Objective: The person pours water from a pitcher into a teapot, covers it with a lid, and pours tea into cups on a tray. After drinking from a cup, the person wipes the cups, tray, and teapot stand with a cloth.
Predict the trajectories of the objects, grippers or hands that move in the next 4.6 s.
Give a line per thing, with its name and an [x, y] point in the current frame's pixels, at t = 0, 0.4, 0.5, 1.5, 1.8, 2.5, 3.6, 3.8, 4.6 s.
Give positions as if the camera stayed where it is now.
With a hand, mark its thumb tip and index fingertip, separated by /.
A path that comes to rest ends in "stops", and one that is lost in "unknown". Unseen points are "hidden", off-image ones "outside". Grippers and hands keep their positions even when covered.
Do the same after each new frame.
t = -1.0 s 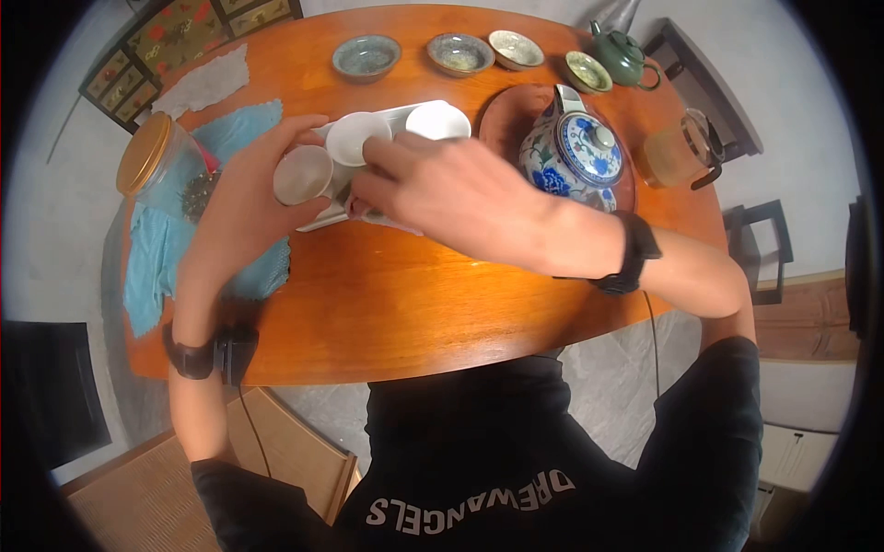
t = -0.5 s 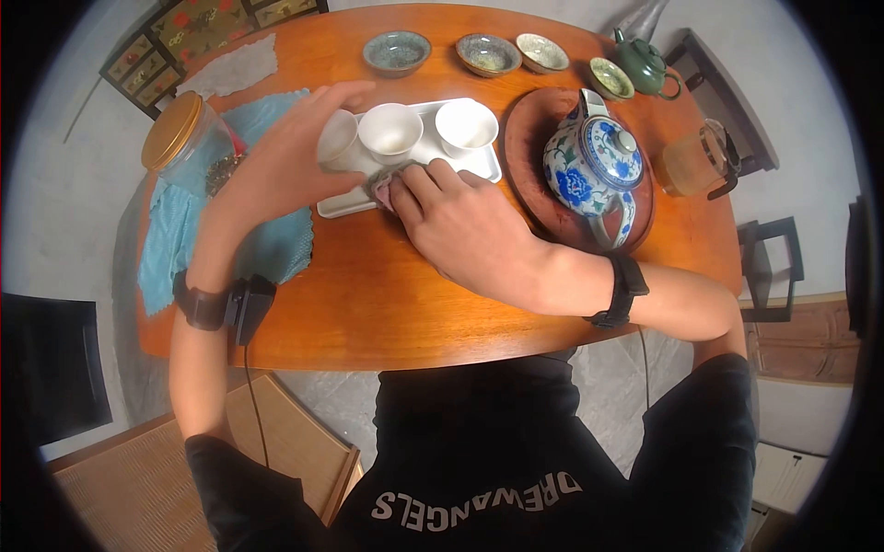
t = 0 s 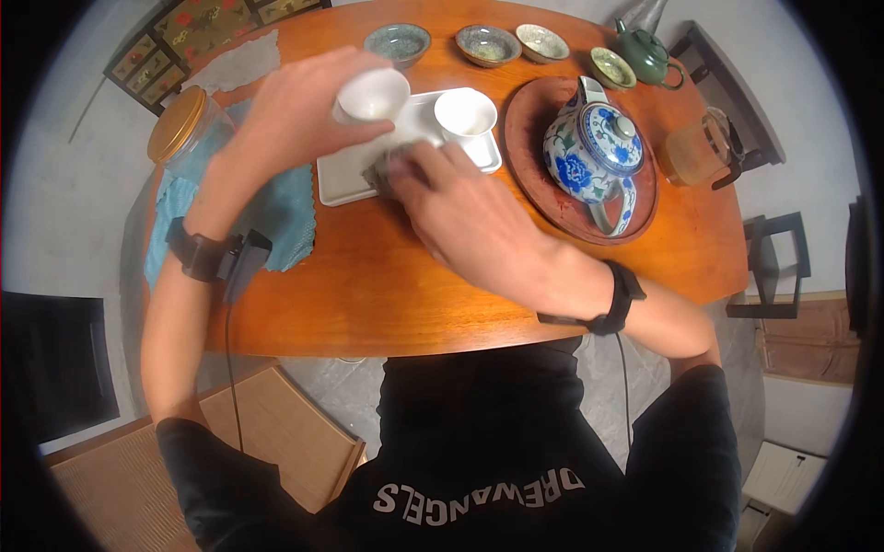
small white teacup: [307, 111] [277, 95] [280, 100] [295, 108] [299, 111] [312, 120] hidden hidden [346, 145]
small white teacup: [373, 98] [309, 69] [313, 74] [366, 64] [336, 39] [350, 60] [393, 121] [394, 126] [402, 135]
pink-grey wiping cloth: [385, 172] [337, 164] [338, 167] [340, 175] [336, 149] [345, 178] [476, 2] [415, 5] [492, 2]
left hand: [378, 121]/[386, 72] [321, 92]/[320, 31] [323, 99]/[320, 39] [382, 91]/[371, 46] [362, 55]/[336, 11] [369, 80]/[352, 44] [402, 147]/[398, 102] [404, 150]/[400, 101] [364, 129]/[382, 56]
right hand: [420, 210]/[408, 180] [362, 171]/[344, 161] [364, 177]/[346, 167] [383, 194]/[352, 170] [334, 135]/[336, 111] [353, 198]/[340, 174] outside outside outside

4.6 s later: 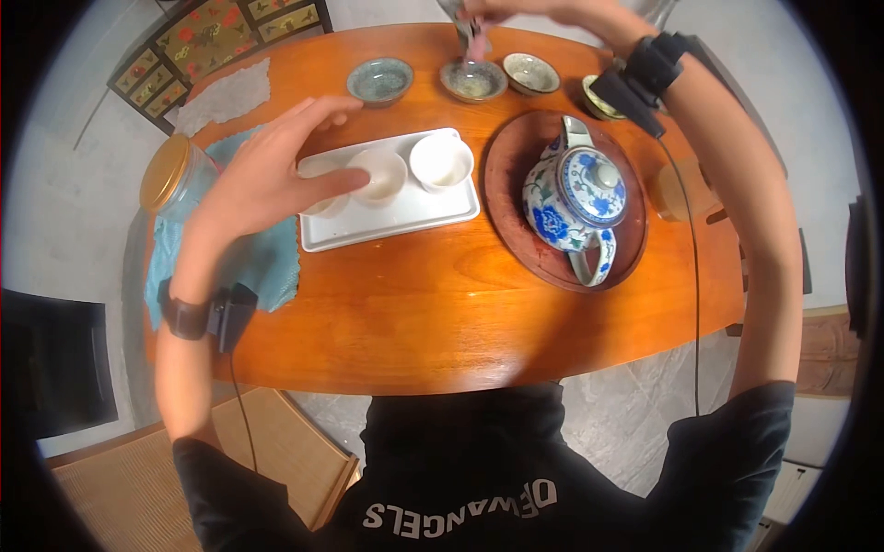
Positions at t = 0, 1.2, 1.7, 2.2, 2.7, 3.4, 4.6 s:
pink-grey wiping cloth: [474, 36] [521, 61] [589, 89] [658, 107] [741, 145] [636, 176] [620, 308]
left hand: [339, 183]/[355, 108] [471, 75]/[483, 29] [553, 79]/[548, 44] [643, 31]/[634, 24] [724, 190]/[757, 162] [603, 280]/[600, 279] [534, 275]/[530, 228]
right hand: [466, 6]/outside [526, 68]/[520, 58] [595, 88]/[592, 81] [669, 24]/[661, 29] [754, 102]/[745, 101] [644, 169]/[627, 153] [619, 325]/[628, 306]

